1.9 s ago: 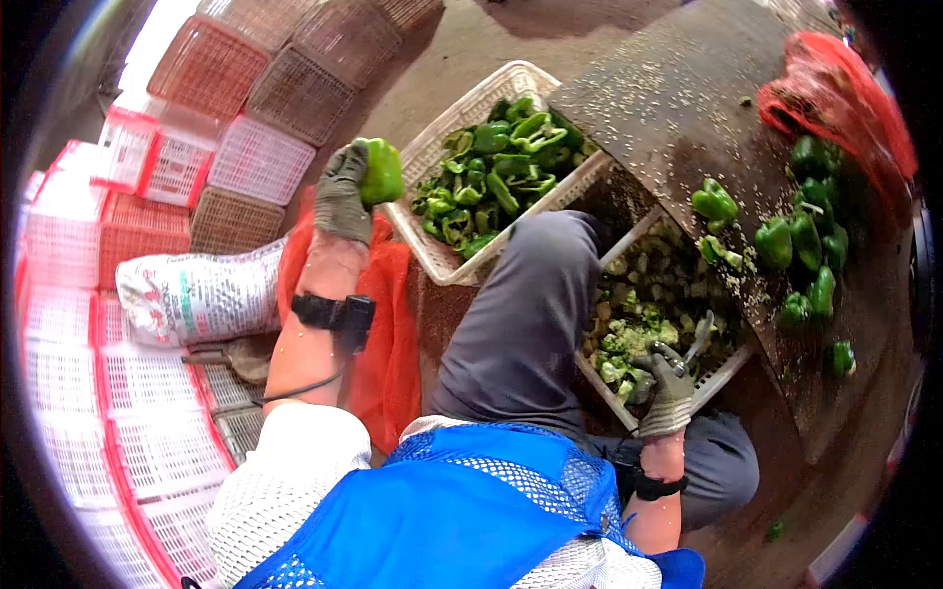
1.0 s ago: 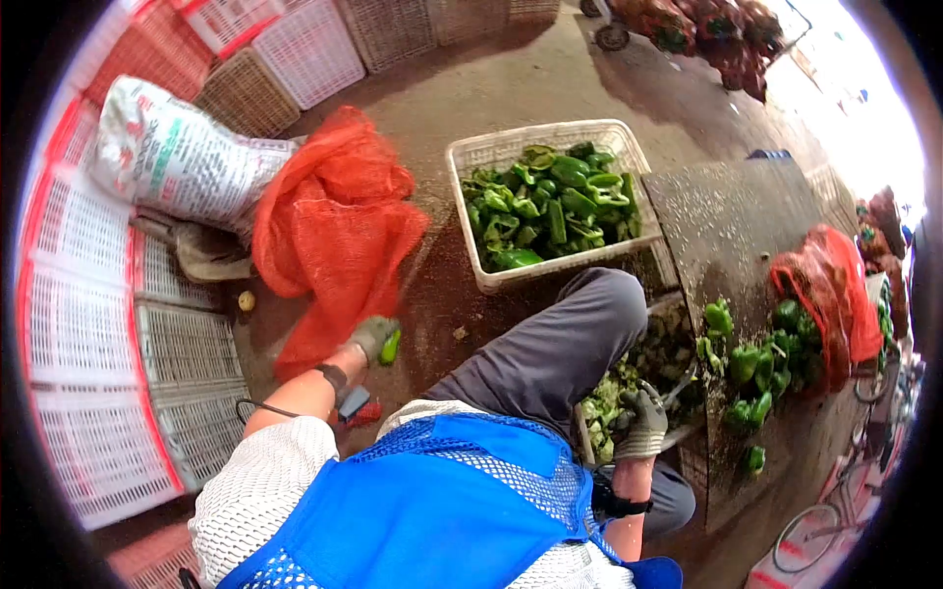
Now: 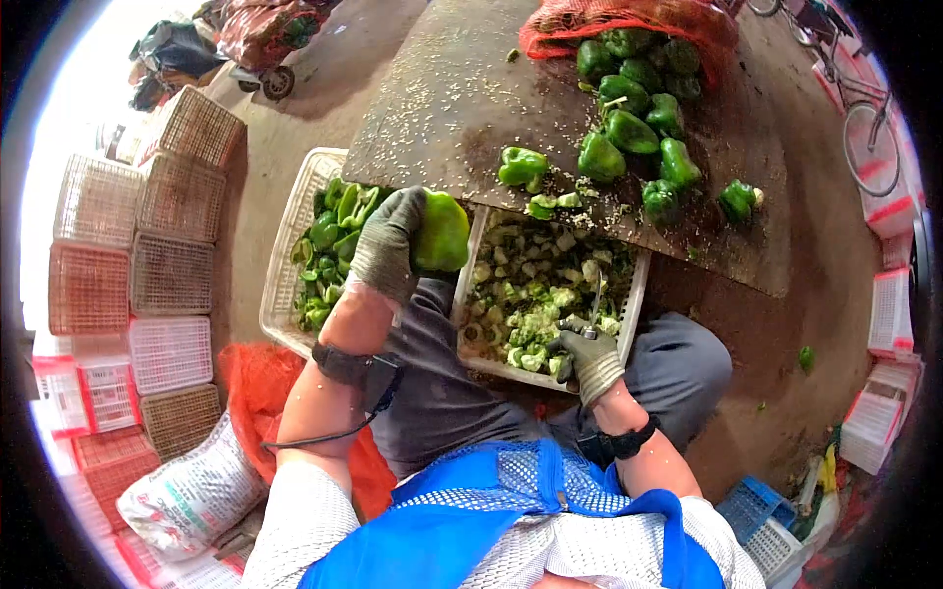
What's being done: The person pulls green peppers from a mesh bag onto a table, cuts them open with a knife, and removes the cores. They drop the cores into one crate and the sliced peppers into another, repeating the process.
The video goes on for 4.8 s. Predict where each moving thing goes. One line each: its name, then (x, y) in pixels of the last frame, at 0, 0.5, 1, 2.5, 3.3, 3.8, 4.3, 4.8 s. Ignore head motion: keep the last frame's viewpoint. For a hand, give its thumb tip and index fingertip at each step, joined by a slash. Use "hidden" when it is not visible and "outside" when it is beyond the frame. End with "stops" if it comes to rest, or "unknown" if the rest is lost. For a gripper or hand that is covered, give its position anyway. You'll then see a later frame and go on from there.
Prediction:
curved knife: (595, 306) (593, 306) (587, 306) (567, 329) (553, 321) (546, 316) hidden hidden
smooth green pepper half: (439, 233) (315, 258) hidden hidden hidden hidden hidden hidden
lobed green pepper half: (522, 166) (522, 166) (522, 166) (582, 315) (469, 328) hidden hidden hidden
green bell pepper: (600, 158) (600, 158) (600, 158) (600, 158) (600, 158) (600, 158) (605, 148) (612, 137)
left hand: (413, 193)/(427, 191) (278, 235)/(294, 233) (325, 340)/(316, 329) (580, 329)/(561, 318) (458, 308)/(482, 315) (302, 298)/(280, 275) (625, 185)/(632, 155) (627, 155)/(618, 142)
right hand: (562, 333)/(559, 322) (562, 337)/(558, 327) (554, 337)/(550, 328) (561, 352)/(561, 340) (540, 363)/(543, 364) (536, 355)/(529, 350) (541, 344)/(545, 338) (540, 339)/(540, 342)

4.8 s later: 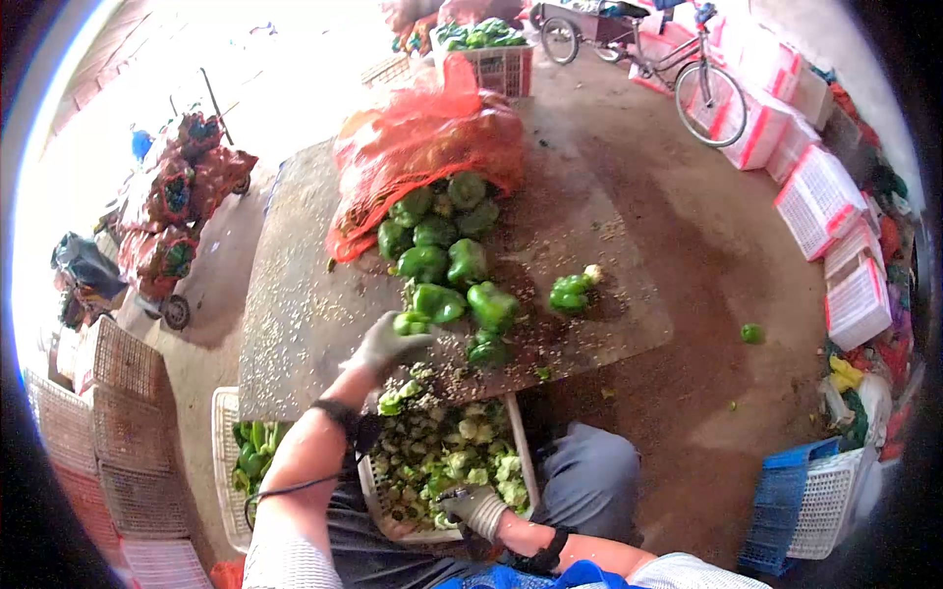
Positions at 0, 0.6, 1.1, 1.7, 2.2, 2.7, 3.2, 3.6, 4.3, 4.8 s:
curved knife: hidden (455, 458) (390, 417) (469, 409) (443, 415) (396, 410) (422, 403) (422, 394) (449, 372) (457, 367)
green bell pepper: (411, 324) (285, 357) (264, 366) (371, 359) (362, 400) (372, 397) (337, 374) (403, 411) (426, 412) (437, 407)
left hand: (426, 336)/(419, 324) (240, 361)/(281, 338) (224, 363)/(258, 342) (361, 346)/(368, 336) (369, 414)/(353, 369) (393, 423)/(360, 368) (299, 354)/(329, 351) (409, 421)/(393, 391) (329, 350)/(351, 348) (427, 447)/(420, 405)
right hand: (439, 506)/(445, 506) (442, 494)/(443, 496) (385, 443)/(375, 444) (458, 456)/(453, 446) (429, 458)/(424, 448) (379, 446)/(373, 436) (403, 438)/(401, 436) (398, 435)/(402, 410) (419, 414)/(412, 405) (439, 404)/(428, 397)

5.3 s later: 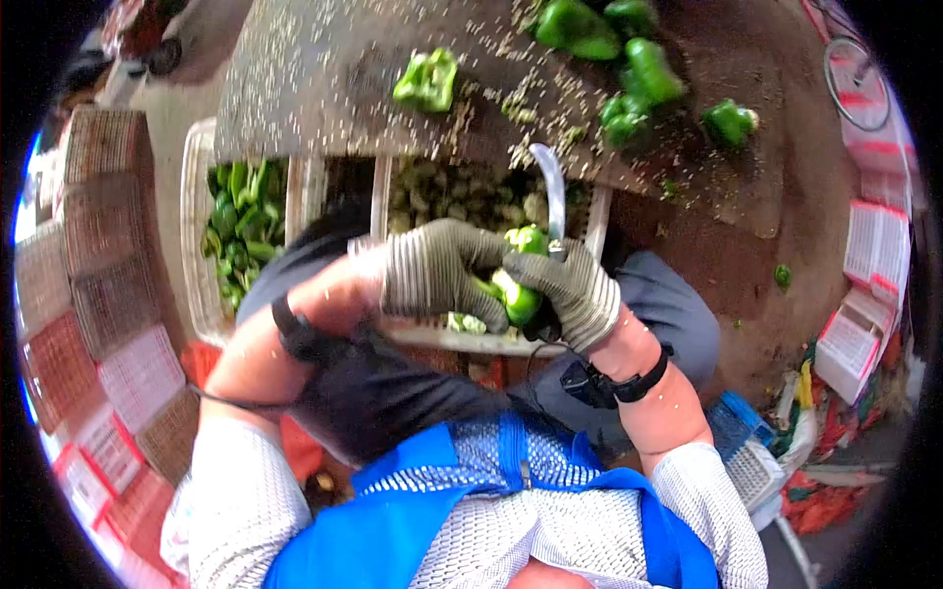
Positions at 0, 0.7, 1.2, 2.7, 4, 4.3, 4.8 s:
curved knife: (554, 203) (634, 147) (582, 169) (451, 324) (525, 242) (540, 227) (628, 194)
green bell pepper: (519, 277) (490, 170) (544, 195) (161, 358) hidden hidden hidden
lobed green pepper half: (426, 81) (426, 81) (426, 81) (426, 81) (191, 252) hidden hidden
left hand: (503, 330)/(534, 289) (494, 212)/(483, 174) (545, 253)/(553, 222) (178, 380)/(161, 367) (198, 245)/(192, 242) (243, 229)/(236, 207) (598, 59)/(595, 14)
right hand: (508, 256)/(500, 264) (607, 168)/(562, 179) (533, 216)/(522, 192) (418, 401)/(381, 349) (514, 308)/(505, 276) (519, 292)/(512, 277) (595, 234)/(578, 213)

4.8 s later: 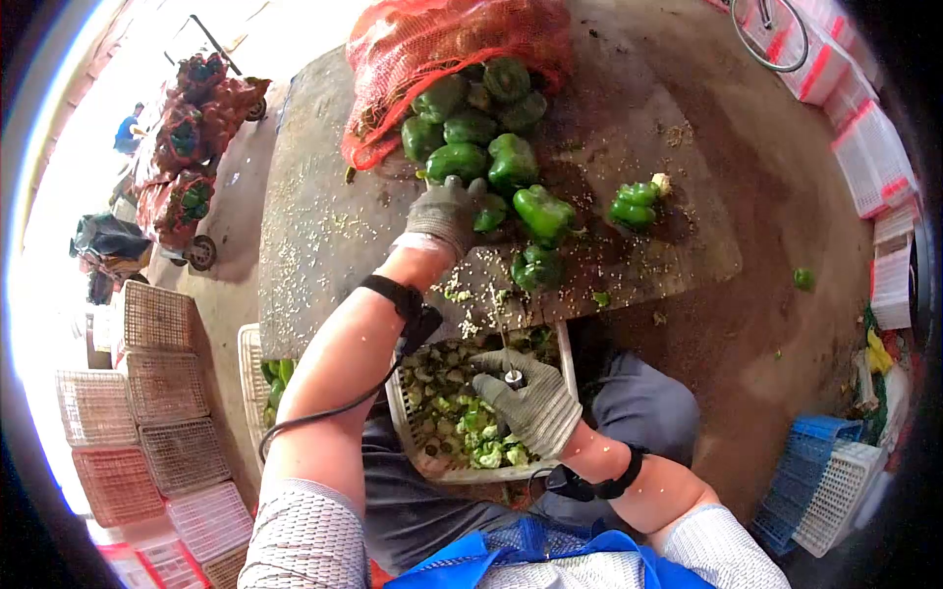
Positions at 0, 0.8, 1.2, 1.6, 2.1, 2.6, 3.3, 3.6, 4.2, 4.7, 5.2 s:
curved knife: (504, 342) (457, 384) (398, 382) (469, 345) (474, 360) (478, 321) (511, 326) (491, 334) (474, 329) (497, 309) (482, 331)
long green bell pepper: (483, 211) (428, 358) (358, 311) (399, 322) (451, 391) (459, 346) (481, 370) (480, 389) (456, 374) (458, 361) (451, 382)
left hand: (489, 230)/(475, 193) (441, 393)/(399, 333) (299, 325)/(336, 295) (384, 334)/(370, 311) (460, 446)/(431, 367) (387, 324)/(440, 311) (236, 325)/(264, 313) (283, 428)/(246, 400) (415, 416)/(425, 370) (427, 366)/(436, 348) (366, 298)/(395, 296)
right hand: (478, 380)/(475, 367) (446, 436)/(428, 419) (404, 431)/(395, 427) (438, 390)/(439, 366) (434, 440)/(449, 364) (442, 381)/(461, 344) (465, 422)/(483, 325) (469, 428)/(459, 374) (456, 404)/(433, 376) (455, 362)/(457, 353) (444, 386)/(451, 367)

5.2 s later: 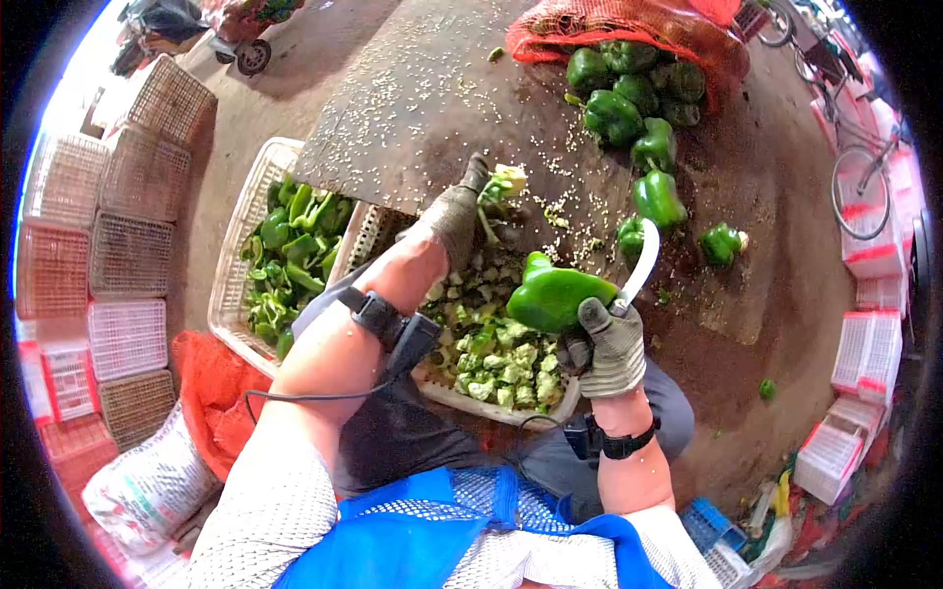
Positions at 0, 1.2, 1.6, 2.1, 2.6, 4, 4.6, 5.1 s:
curved knife: (642, 265) (708, 306) (698, 287) (703, 288) (568, 293) (600, 302) (640, 280) (625, 298)
green bell pepper: (659, 199) (659, 199) (661, 219) (653, 151) (579, 266) (570, 300) (572, 310) (555, 326)
left hand: (478, 171)/(502, 186) (588, 274)/(631, 231) (652, 216)/(674, 212) (688, 198)/(663, 121) (592, 339)/(564, 206) (574, 344)/(570, 262) (499, 249)/(527, 233) (272, 252)/(256, 219)
right hand: (586, 297)/(573, 283) (665, 322)/(646, 321) (657, 310)/(649, 303) (661, 320)/(656, 309) (525, 349)/(516, 323) (548, 343)/(596, 277) (585, 352)/(609, 269) (550, 375)/(557, 318)

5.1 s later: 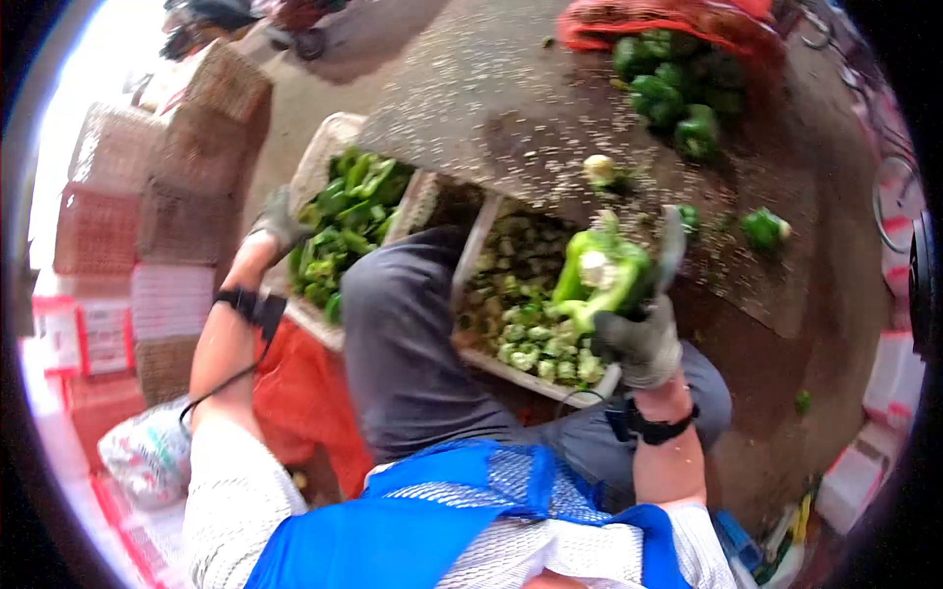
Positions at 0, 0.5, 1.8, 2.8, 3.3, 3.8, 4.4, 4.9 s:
curved knife: (669, 253) (578, 265) (600, 253) (620, 252) (605, 256) (605, 244) (651, 254) (691, 265)
green bell pepper: (601, 277) (591, 242) (583, 289) (577, 246) (561, 278) (560, 256) (539, 255) hidden
left hand: (330, 207)/(316, 178) (597, 262)/(589, 260) (583, 295)/(589, 310) (563, 286)/(561, 285) (556, 327)/(566, 313) (522, 331)/(538, 321) (506, 295)/(532, 279) (428, 214)/(433, 183)
right hand: (595, 324)/(604, 273) (559, 290)/(599, 227) (576, 300)/(572, 272) (591, 293)/(587, 263) (584, 308)/(575, 285) (583, 292)/(586, 295) (599, 302)/(593, 269) (639, 294)/(627, 274)

